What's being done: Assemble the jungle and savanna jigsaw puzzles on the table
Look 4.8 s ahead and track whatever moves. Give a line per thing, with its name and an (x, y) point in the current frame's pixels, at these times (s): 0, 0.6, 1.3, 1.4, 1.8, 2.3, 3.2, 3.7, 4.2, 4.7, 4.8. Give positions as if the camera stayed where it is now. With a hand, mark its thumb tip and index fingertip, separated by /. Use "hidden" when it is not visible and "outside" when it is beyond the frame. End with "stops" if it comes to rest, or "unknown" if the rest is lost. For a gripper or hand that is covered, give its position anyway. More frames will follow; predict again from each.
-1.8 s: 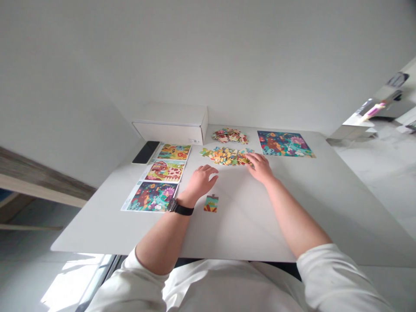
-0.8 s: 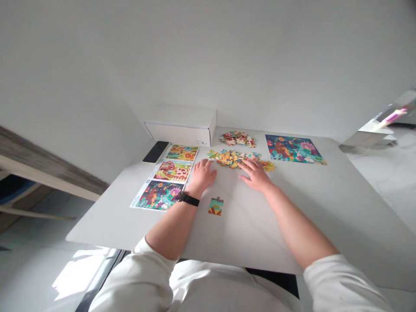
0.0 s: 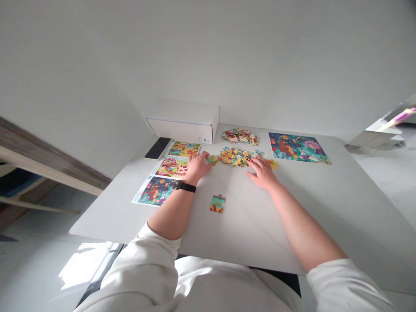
green and yellow puzzle piece: (213, 159) (220, 160) (234, 174) (234, 174) (235, 173) (237, 172) (239, 175) stops
left hand: (210, 164)/(210, 157) (220, 164)/(217, 153) (232, 172)/(231, 163) (231, 172)/(231, 164) (223, 167)/(224, 160) (230, 168)/(225, 173) (227, 174)/(227, 173) (225, 172)/(229, 165) (220, 168)/(219, 160) (225, 171)/(227, 164) (226, 173)/(228, 164)
right hand: (247, 172)/(246, 162) (251, 170)/(248, 159) (240, 179)/(234, 168) (240, 179)/(234, 168) (240, 179)/(236, 168) (241, 178)/(238, 164) (241, 180)/(238, 171) (252, 170)/(248, 163) (247, 170)/(247, 164) (243, 173)/(241, 166) (244, 173)/(242, 166)

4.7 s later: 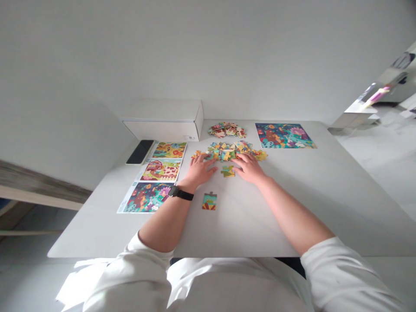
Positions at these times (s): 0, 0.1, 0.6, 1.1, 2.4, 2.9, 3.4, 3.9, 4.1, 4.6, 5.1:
teal and green puzzle piece: hidden hidden hidden hidden (217, 161) (218, 162) (216, 162) (213, 156) (214, 153) (225, 156) (227, 187)
left hand: (215, 168)/(216, 160) (216, 169)/(217, 160) (208, 162)/(206, 152) (208, 162)/(205, 150) (212, 165)/(215, 158) (213, 167)/(215, 156) (212, 167)/(213, 161) (212, 156)/(206, 155) (210, 153)/(205, 154) (219, 156)/(211, 153) (215, 183)/(213, 176)
right hand: (233, 167)/(230, 160) (234, 167)/(232, 161) (238, 163)/(236, 160) (238, 164)/(236, 160) (232, 167)/(231, 160) (233, 168)/(230, 161) (232, 173)/(229, 166) (232, 172)/(229, 165) (232, 171)/(230, 164) (231, 165)/(227, 152) (231, 193)/(225, 185)

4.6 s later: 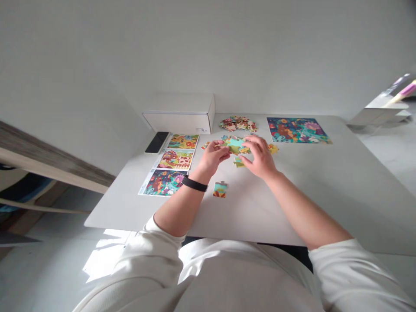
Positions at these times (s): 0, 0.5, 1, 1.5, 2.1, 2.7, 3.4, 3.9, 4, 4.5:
green and yellow puzzle piece: (239, 162) (239, 162) (239, 162) (239, 162) (239, 162) (239, 162) (242, 163) (258, 177) (258, 179) (258, 181)
teal and green puzzle piece: (236, 146) (237, 175) (234, 187) stops
left hand: (230, 146)/(223, 144) (225, 172)/(224, 166) (220, 188)/(222, 182) (218, 187)/(222, 183) (218, 186)/(222, 183) (224, 187)/(222, 183) (225, 181)/(226, 179) stops
right hand: (241, 155)/(238, 142) (240, 182)/(235, 174) (238, 194)/(233, 188) (236, 197)/(231, 192) (235, 197)/(231, 192) (236, 193)/(230, 187) (243, 168)/(238, 162) (259, 182)/(254, 176) (259, 183)/(253, 177) (257, 188)/(251, 179)

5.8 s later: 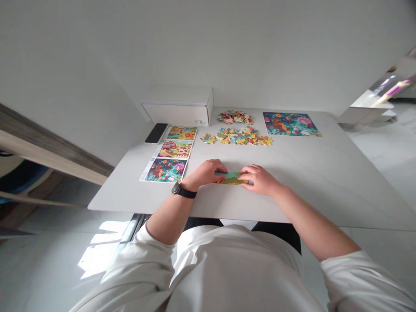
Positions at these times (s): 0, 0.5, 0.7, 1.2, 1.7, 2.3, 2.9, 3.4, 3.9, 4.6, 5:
yellow puzzle piece: hidden hidden hidden hidden hidden (264, 141) (268, 142) (268, 142) (264, 145) (262, 145) (272, 133)
left hand: (224, 177)/(226, 174) (222, 165)/(223, 163) (220, 157)/(220, 155) (223, 176)/(226, 170) (219, 158)/(220, 153) (208, 150)/(210, 147) (211, 152)/(212, 150) (212, 153)/(213, 150) (214, 154)/(215, 153) (215, 155)/(216, 153) (222, 158)/(225, 155)
right hand: (242, 183)/(237, 181) (243, 180)/(239, 177) (242, 184)/(240, 181) (241, 181)/(237, 178) (251, 169)/(244, 167) (269, 145)/(262, 141) (272, 150)/(269, 145) (271, 148)/(272, 142) (267, 149)/(265, 145) (265, 147)/(265, 138) (273, 137)/(275, 126)

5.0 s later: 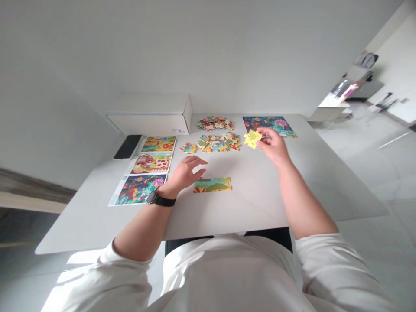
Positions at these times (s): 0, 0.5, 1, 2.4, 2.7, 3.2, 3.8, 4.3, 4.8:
yellow puzzle piece: (252, 139) (240, 169) (235, 181) stops
blue and yellow puzzle piece: (193, 148) (193, 148) (193, 148) (193, 148) (193, 148) (193, 148) (200, 159) stops
left hand: (205, 169)/(207, 165) (223, 177)/(226, 171) (224, 187)/(227, 185) (223, 189)/(231, 186) (224, 189)/(230, 186) (182, 147)/(182, 143) (194, 160)/(195, 156) (186, 156)/(186, 151) (194, 158)/(196, 153)
right hand: (253, 143)/(254, 132) (241, 167)/(241, 163) (238, 178)/(237, 174) (236, 185)/(232, 183) (236, 183)/(231, 182) (240, 172)/(235, 172) stops

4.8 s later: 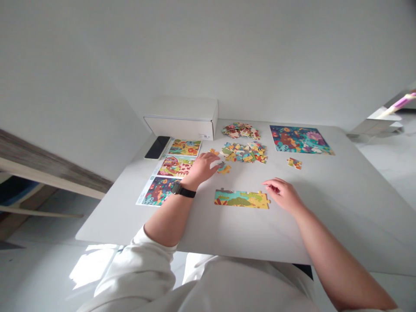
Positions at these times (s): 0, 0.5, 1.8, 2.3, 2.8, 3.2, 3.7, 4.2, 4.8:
blue and yellow puzzle piece: (224, 168) (225, 167) (238, 172) (234, 169) (231, 158) (230, 155) (230, 159) (217, 164) (217, 164)
blue and orange puzzle piece: hidden hidden (250, 158) (252, 162) (268, 170) (267, 170) (263, 165) (243, 172) (241, 176)
left hand: (218, 166)/(220, 160) (227, 171)/(231, 166) (233, 180)/(237, 176) (230, 178)/(234, 173) (232, 168)/(233, 162) (230, 169)/(231, 160) (234, 163)/(236, 159) (245, 173)/(236, 173) (240, 178)/(234, 174)
right hand: (267, 187)/(262, 186) (273, 179)/(268, 180) (265, 172)/(260, 165) (260, 171)/(252, 170) (268, 175)/(269, 168) (267, 175)/(266, 165) (261, 170)/(260, 162) (247, 171)/(245, 165) (243, 176)/(244, 176)

